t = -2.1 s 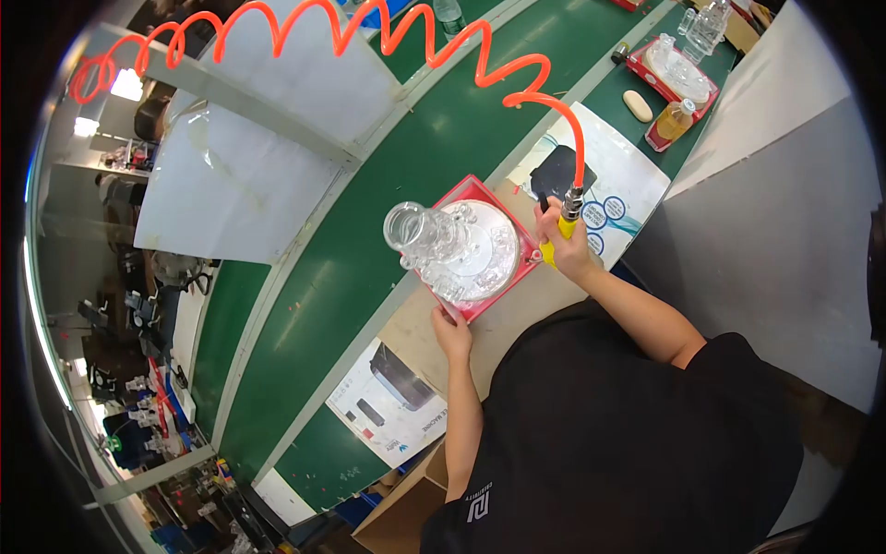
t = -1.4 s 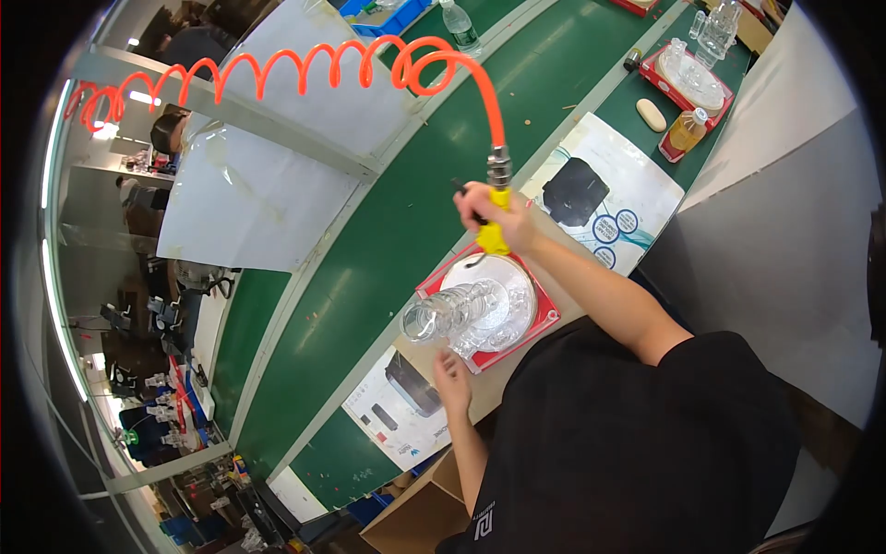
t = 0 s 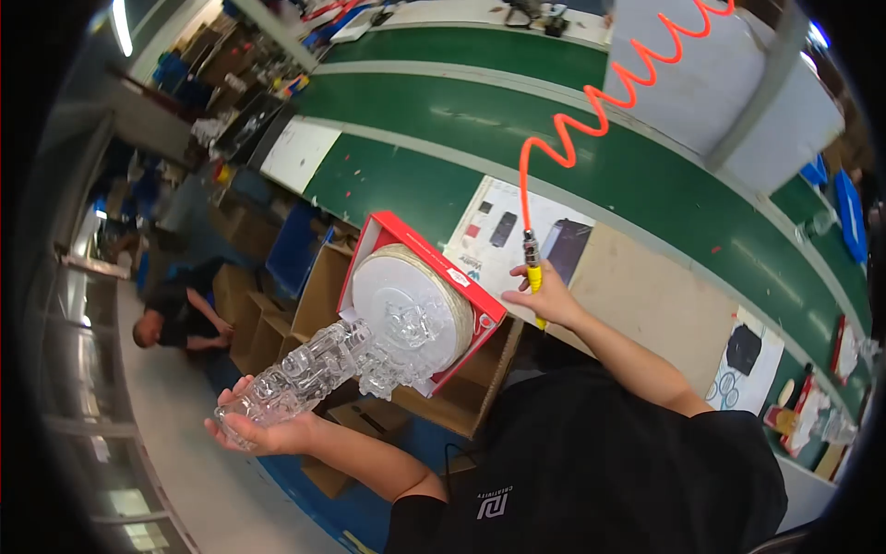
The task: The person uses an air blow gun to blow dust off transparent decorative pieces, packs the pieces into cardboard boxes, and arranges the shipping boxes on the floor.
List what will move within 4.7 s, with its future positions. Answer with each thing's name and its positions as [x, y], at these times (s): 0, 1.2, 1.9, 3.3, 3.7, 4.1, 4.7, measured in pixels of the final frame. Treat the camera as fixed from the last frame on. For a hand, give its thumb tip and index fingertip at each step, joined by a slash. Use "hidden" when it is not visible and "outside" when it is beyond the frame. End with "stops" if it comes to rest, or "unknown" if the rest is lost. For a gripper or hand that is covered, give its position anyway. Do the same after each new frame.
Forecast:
yellow air blow gun with orange coiled hose: [534, 277] [526, 318] [545, 309] [659, 317] [658, 314] [660, 319] [656, 326]
transparent decorative piece on red base: [371, 339] [402, 312] [405, 314] [413, 325] stops
left hand: [225, 412]/[207, 413] [367, 286]/[348, 284] [378, 289]/[352, 278] [657, 453]/[668, 441] [655, 461]/[684, 437] [636, 459]/[667, 436] [631, 476]/[658, 460]
right hand: [509, 298]/[521, 279] [501, 333]/[516, 316] [521, 315]/[529, 311] [645, 305]/[640, 310] [644, 305]/[639, 310] [643, 308]/[640, 313] [638, 315]/[637, 320]

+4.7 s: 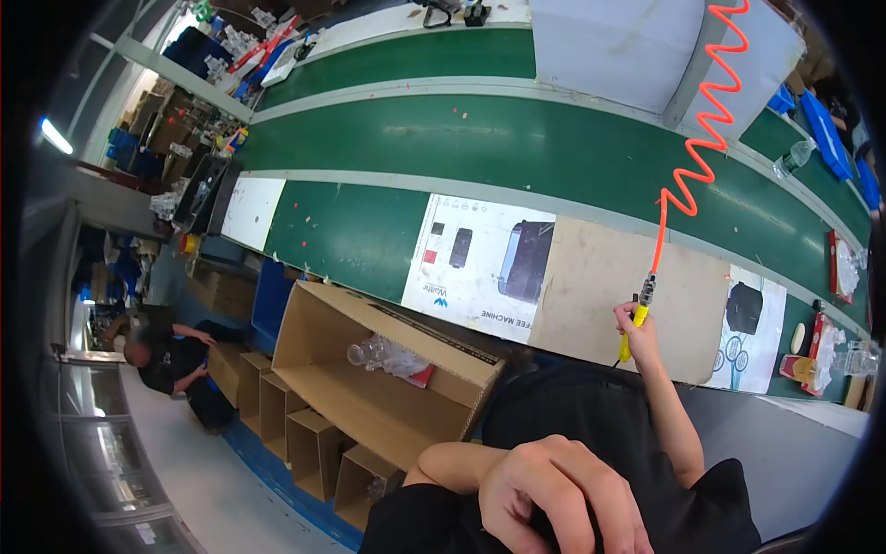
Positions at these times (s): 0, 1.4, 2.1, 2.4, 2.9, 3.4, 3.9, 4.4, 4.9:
yellow air blow gun with orange coiled hose: [640, 317] [703, 446] [697, 388] [703, 387] [741, 407] [600, 390] [592, 401] [567, 414] [574, 411]
left hand: outside [531, 373]/[531, 365] [508, 392]/[513, 372] [472, 442]/[440, 428] [476, 441]/[461, 430] [472, 448]/[453, 444] stops
right hand: [618, 310]/[618, 314] [695, 437]/[700, 435] [688, 391]/[687, 387] [696, 389]/[695, 382] [737, 396]/[744, 389] [588, 394]/[594, 379] [575, 403]/[578, 384] [551, 418]/[549, 394] [557, 414]/[550, 398]

